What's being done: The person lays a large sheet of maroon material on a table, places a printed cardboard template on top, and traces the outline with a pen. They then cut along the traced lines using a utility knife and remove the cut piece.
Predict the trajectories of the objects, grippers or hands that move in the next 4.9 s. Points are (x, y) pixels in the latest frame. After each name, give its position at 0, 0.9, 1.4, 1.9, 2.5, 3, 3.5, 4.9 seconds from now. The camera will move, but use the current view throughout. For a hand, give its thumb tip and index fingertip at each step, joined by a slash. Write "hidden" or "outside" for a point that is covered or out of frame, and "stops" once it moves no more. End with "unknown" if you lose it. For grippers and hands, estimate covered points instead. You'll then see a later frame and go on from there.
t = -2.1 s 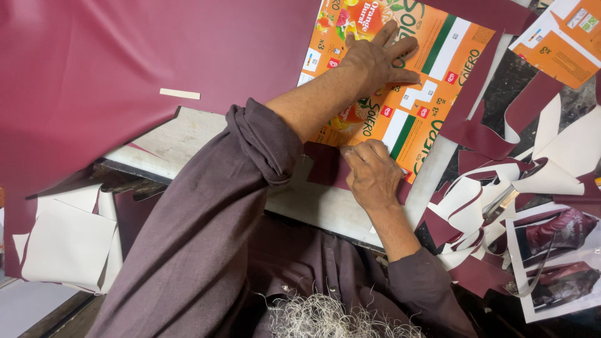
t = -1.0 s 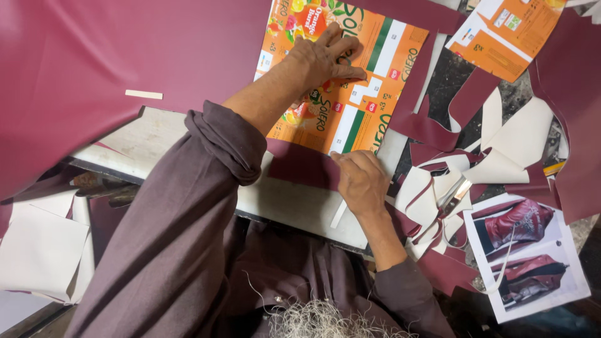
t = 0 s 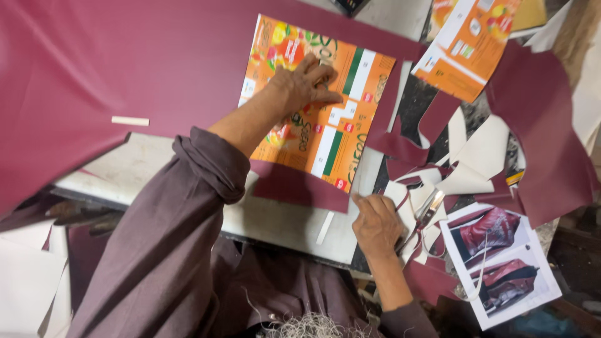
orange Solero cardboard template: (315, 101) (315, 101) (315, 101) (315, 101) (315, 101) (315, 101) (315, 101) (310, 79)
teal and silver pen: (335, 133) (303, 15) outside outside outside (394, 9) (427, 25) (397, 127)
left hand: (289, 114)/(345, 98) (307, 91)/(327, 74) (309, 87)/(327, 69) (305, 84)/(324, 70) (306, 85)/(327, 66) (307, 81)/(328, 64) (307, 81)/(329, 63) (229, 103)/(220, 80)
right hand: (363, 207)/(354, 194) (309, 25)/(307, 12) outside outside (333, 5)/(325, 0) (380, 17)/(373, 14) (412, 30)/(402, 26) (354, 148)/(370, 134)

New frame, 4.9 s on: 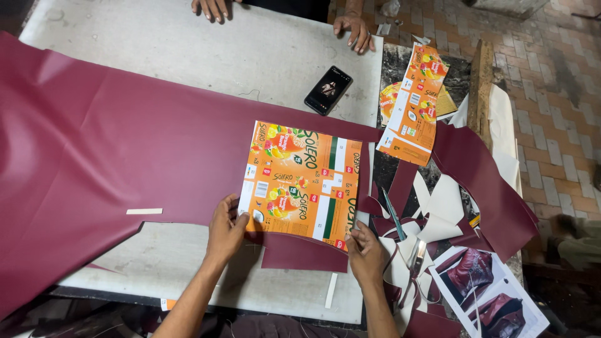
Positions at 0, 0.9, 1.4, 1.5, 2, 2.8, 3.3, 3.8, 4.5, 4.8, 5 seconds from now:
orange Solero cardboard template: (302, 184) (202, 161) (181, 175) (179, 173) (184, 173) (184, 167) (182, 167) (181, 166) (164, 178) stops
teal and silver pen: (393, 214) (393, 214) (393, 214) (393, 214) (393, 214) (393, 214) (393, 214) (393, 214) (393, 214) (393, 214) (379, 213)
left hand: (245, 214)/(235, 196) (142, 189)/(147, 177) (135, 200)/(127, 183) (135, 200)/(126, 181) (142, 204)/(129, 182) (138, 201)/(127, 180) (137, 201)/(127, 181) (136, 201)/(125, 179) (212, 190)/(205, 162) (186, 192)/(176, 164) (182, 197)/(171, 168)
right hand: (348, 237)/(358, 223) (244, 226)/(269, 194) (215, 219)/(240, 199) (213, 214)/(236, 195) (227, 225)/(247, 208) (232, 219)/(246, 198) (231, 219)/(245, 199) (230, 220)/(244, 198) (238, 229)/(251, 208) (367, 211)/(372, 203) (381, 218)/(391, 209)

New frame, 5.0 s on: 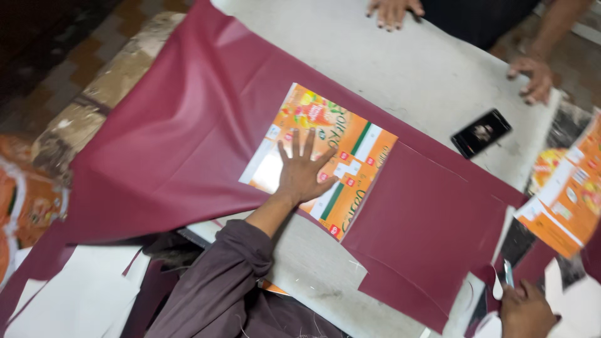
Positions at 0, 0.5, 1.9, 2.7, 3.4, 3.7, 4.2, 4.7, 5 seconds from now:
teal and silver pen: (509, 276) (459, 211) (380, 119) (274, 136) (253, 111) (280, 118) (288, 93) (304, 73) (306, 71)
left hand: (338, 179)/(338, 147) (337, 176)/(335, 145) (346, 176)/(349, 145) (350, 195)/(349, 163) (345, 182)/(335, 148) (342, 194)/(335, 174) (342, 185)/(340, 154) stops
right hand: (507, 280)/(520, 276) (458, 216)/(467, 201) (374, 138)/(380, 120) (276, 178)/(272, 181) (313, 142)/(309, 121) (293, 164)/(282, 162) (297, 140)/(287, 138) (311, 121)/(301, 119) (314, 118)/(302, 115)

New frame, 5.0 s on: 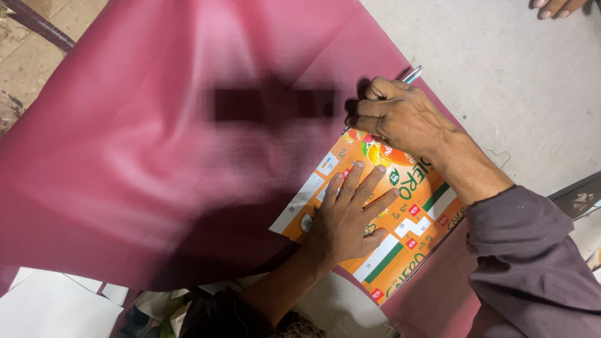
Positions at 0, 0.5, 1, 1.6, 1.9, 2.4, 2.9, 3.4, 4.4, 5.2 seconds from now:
teal and silver pen: (394, 88) (390, 99) (391, 89) (403, 70) (410, 75) (407, 82) (414, 62) (424, 48) (412, 153) (400, 127)
left hand: (385, 232)/(395, 192) (386, 233)/(396, 192) (384, 233)/(396, 190) (382, 232)/(393, 190) (384, 234)/(395, 193) (384, 236)/(395, 196) (383, 235)/(393, 194) (383, 233)/(393, 192) (362, 234)/(398, 186) (366, 243)/(402, 194)
right hand: (367, 131)/(351, 123) (370, 137)/(351, 129) (365, 129)/(347, 123) (366, 117)/(355, 111) (378, 119)/(358, 114) (377, 124)/(359, 119) (372, 113)/(366, 106) (391, 87)/(384, 84) (408, 150)/(411, 140) (385, 121)/(385, 114)

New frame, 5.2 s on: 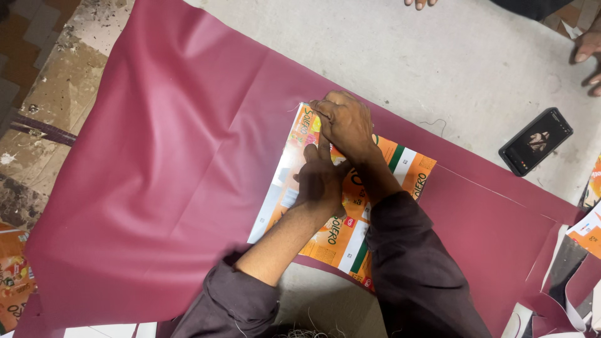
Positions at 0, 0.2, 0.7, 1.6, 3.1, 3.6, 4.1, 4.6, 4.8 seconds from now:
teal and silver pen: (327, 111) (326, 109) (361, 125) (444, 165) (417, 167) (398, 195) (392, 227) hidden hidden
left hand: (337, 215)/(353, 165) (336, 216)/(352, 162) (335, 217)/(355, 152) (338, 221)/(357, 150) (332, 186)/(386, 152) (335, 206)/(384, 147) (335, 204)/(389, 150) (343, 211)/(390, 149) (346, 213)/(389, 150)
right hand: (313, 109)/(312, 105) (313, 106)/(313, 100) (345, 123)/(337, 112) (421, 152)/(421, 155) (412, 166)/(420, 157) (401, 187)/(400, 187) (387, 230)/(392, 220) (372, 265)/(376, 255) (365, 279)/(369, 269)

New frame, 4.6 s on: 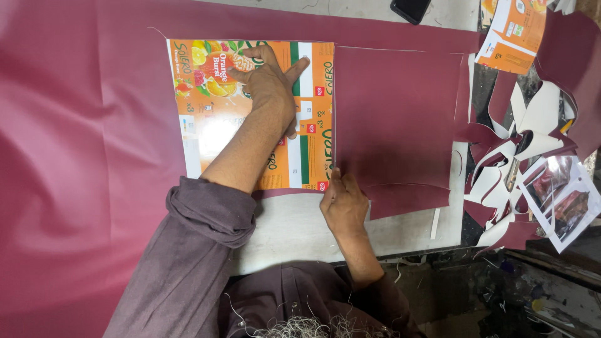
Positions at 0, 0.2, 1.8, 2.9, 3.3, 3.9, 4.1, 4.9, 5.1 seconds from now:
teal and silver pen: hidden hidden (334, 196) (232, 177) (243, 178) (222, 183) (227, 183) (262, 178) (277, 178)
left hand: (284, 142)/(302, 59) (287, 143)/(301, 60) (324, 133)/(327, 109) (230, 124)/(255, 119) (213, 131)/(259, 118) (208, 132)/(258, 122) (201, 137)/(254, 123) (203, 134)/(248, 120) (203, 133)/(249, 119)
right hand: (333, 179)/(334, 169) (333, 195)/(334, 184) (337, 210)/(340, 192) (212, 190)/(197, 184) (236, 190)/(218, 180) (212, 189)/(202, 187) (212, 190)/(199, 187) (250, 186)/(232, 178) (262, 186)/(245, 177)

